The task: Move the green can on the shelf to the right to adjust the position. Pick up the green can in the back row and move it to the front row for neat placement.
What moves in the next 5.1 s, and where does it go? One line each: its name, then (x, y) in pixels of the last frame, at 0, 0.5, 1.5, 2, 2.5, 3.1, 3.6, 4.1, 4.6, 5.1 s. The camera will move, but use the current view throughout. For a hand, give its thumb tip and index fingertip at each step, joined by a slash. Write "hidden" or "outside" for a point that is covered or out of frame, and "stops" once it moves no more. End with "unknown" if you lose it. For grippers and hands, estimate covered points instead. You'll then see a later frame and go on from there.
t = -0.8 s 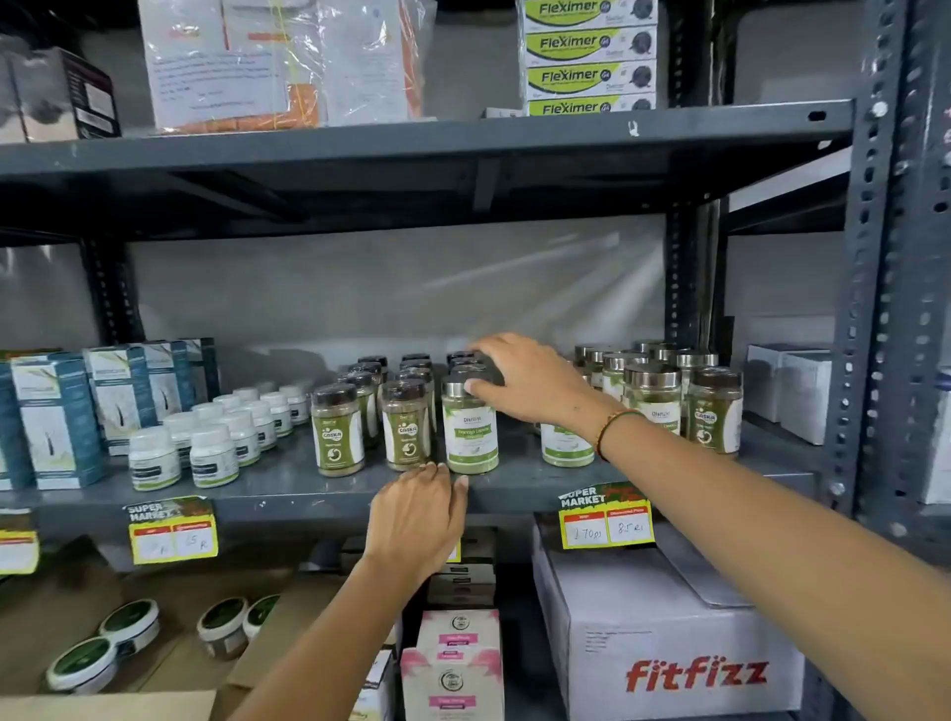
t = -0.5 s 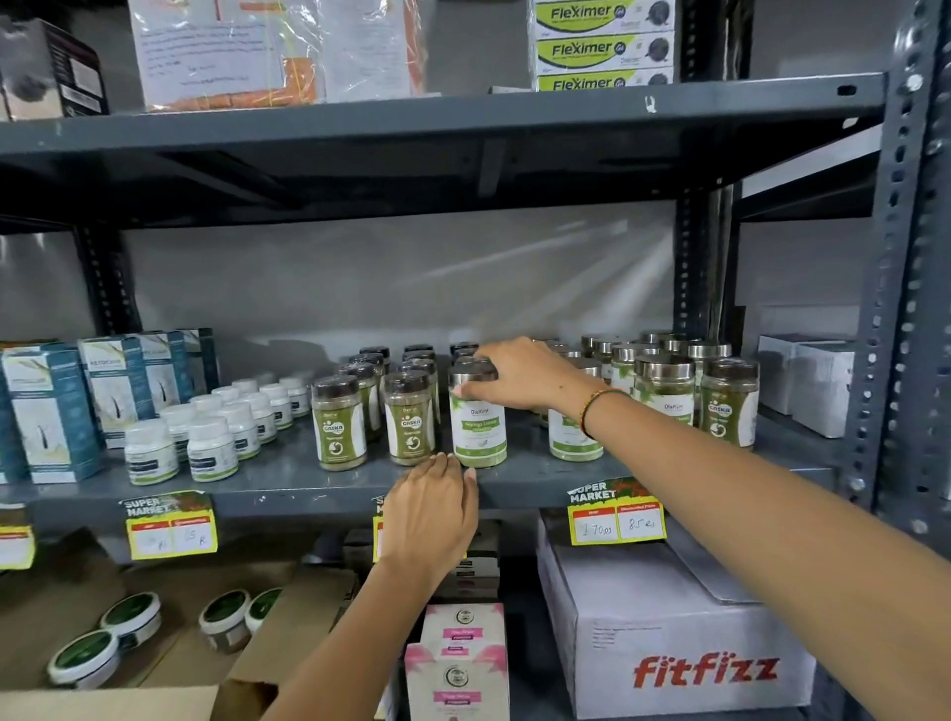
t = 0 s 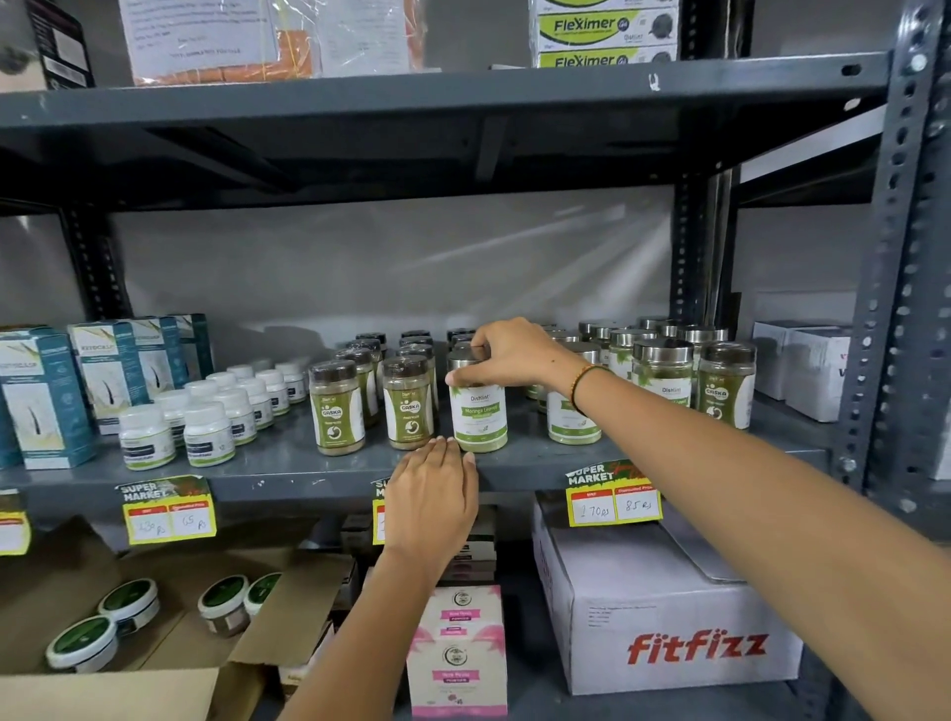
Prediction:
silver-lidded jar with white and green label: (477, 401) (555, 376) (792, 398) (788, 398) stops
dark-lidded jar with olive green label: (725, 387) (725, 387) (725, 387) (725, 387) (721, 391) (713, 329) (556, 289) (481, 392) (476, 399) (476, 399)
right hand: (444, 377)/(491, 369) (529, 336)/(553, 320) (743, 367)/(805, 360) (741, 365)/(794, 349) (697, 356)/(714, 340) (683, 310)/(702, 283) (543, 265)/(554, 237) (464, 368)/(472, 341) (455, 373)/(465, 353) (511, 330)/(516, 301)

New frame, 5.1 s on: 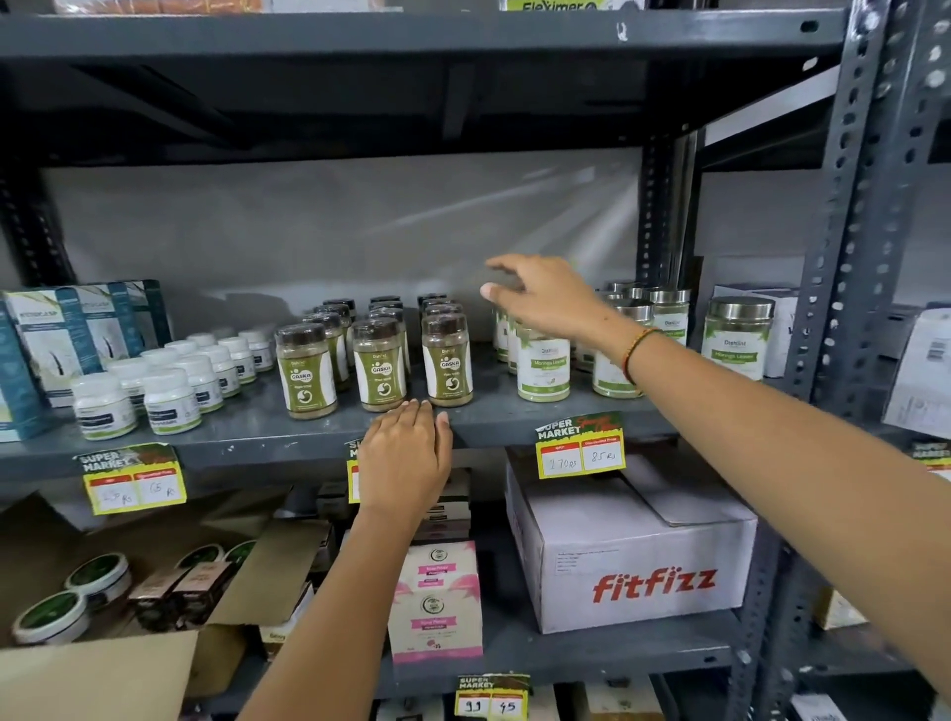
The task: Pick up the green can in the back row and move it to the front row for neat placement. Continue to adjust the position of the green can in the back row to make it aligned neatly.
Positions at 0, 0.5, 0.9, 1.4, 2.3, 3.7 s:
silver-lidded jar with white and green label: (736, 342) (736, 342) (734, 347) (707, 345) stops
right hand: (481, 289)/(485, 260) (689, 294)/(716, 280) (701, 315)/(733, 310) (678, 317)/(691, 298) (597, 324)/(617, 306) (429, 343)/(441, 313)

